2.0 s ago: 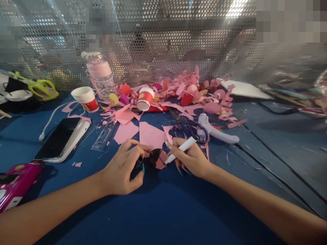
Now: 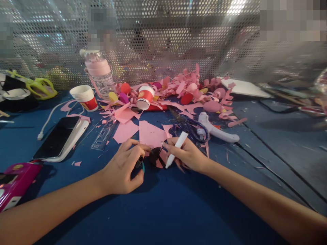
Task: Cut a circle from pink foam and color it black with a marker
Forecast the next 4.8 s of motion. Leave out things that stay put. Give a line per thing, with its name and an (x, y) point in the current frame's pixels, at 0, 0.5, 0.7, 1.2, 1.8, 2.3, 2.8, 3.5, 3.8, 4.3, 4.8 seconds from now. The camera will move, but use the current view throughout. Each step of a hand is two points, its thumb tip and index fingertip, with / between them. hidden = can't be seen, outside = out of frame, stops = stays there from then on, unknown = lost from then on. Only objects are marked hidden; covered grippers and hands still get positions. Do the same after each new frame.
right hand: (163, 142)/(174, 151) (162, 143)/(174, 152) (163, 142)/(173, 150) (162, 142)/(172, 150) (162, 145)/(173, 154) (160, 146)/(171, 154) (160, 145)/(170, 154) (161, 144)/(172, 153) (161, 145)/(173, 153) (162, 145)/(173, 154) (160, 150)/(171, 157)

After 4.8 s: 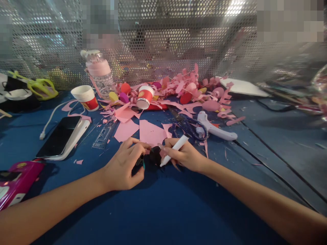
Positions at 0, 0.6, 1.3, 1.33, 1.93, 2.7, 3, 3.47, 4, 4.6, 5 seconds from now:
white marker pen: (174, 150) (173, 150) (173, 150) (173, 150) (175, 149) (175, 147) (177, 149) (177, 149) (177, 147) (180, 147) (181, 147)
right hand: (160, 147)/(171, 154) (159, 149)/(169, 156) (160, 148)/(170, 155) (160, 148)/(170, 155) (161, 145)/(173, 153) (161, 143)/(173, 151) (163, 143)/(175, 152) (162, 144)/(174, 153) (162, 143)/(173, 152) (166, 142)/(176, 151) (166, 142)/(177, 151)

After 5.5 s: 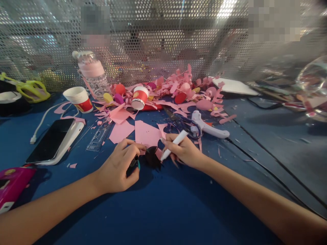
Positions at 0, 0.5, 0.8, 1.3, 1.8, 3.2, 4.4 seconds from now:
white marker pen: (174, 145) (174, 142) (174, 145) (175, 144) (177, 145) (179, 142) (180, 140)
right hand: (161, 140)/(170, 148) (161, 139)/(170, 148) (160, 140)/(170, 149) (162, 139)/(172, 149) (163, 140)/(175, 149) (165, 136)/(174, 146) (167, 135)/(175, 144)

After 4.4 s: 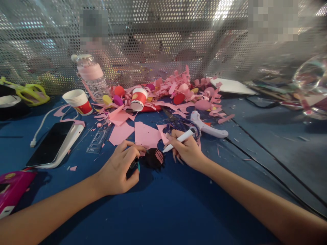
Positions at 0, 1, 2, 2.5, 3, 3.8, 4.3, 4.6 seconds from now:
white marker pen: (179, 140) (178, 144) (177, 146) (178, 147) (177, 147) (177, 143) (176, 144) (174, 146)
right hand: (166, 135)/(174, 145) (165, 139)/(176, 149) (164, 140)/(176, 149) (164, 142)/(176, 151) (163, 143)/(175, 152) (165, 139)/(175, 149) (163, 140)/(172, 149) (161, 141)/(170, 149)

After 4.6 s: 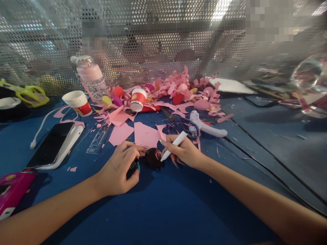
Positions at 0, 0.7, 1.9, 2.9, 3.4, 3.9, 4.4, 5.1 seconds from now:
right hand: (161, 141)/(170, 149) (160, 140)/(170, 147) (162, 136)/(171, 144) (162, 138)/(172, 147) (162, 138)/(172, 148) (161, 142)/(171, 150) (160, 145)/(171, 153) (158, 150)/(172, 157)

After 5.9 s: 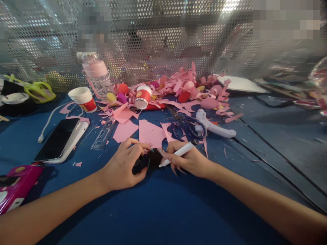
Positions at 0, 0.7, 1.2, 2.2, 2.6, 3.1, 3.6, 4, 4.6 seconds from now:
white marker pen: (176, 154) (176, 154) (176, 154) (179, 152) (180, 148) (182, 146) (181, 145) (180, 149) (181, 144)
right hand: (162, 153)/(171, 160) (162, 154)/(172, 160) (162, 154)/(172, 161) (164, 150)/(175, 157) (164, 148)/(178, 156) (166, 144)/(178, 154) (166, 143)/(178, 152) (166, 144)/(178, 152) (167, 140)/(177, 150)

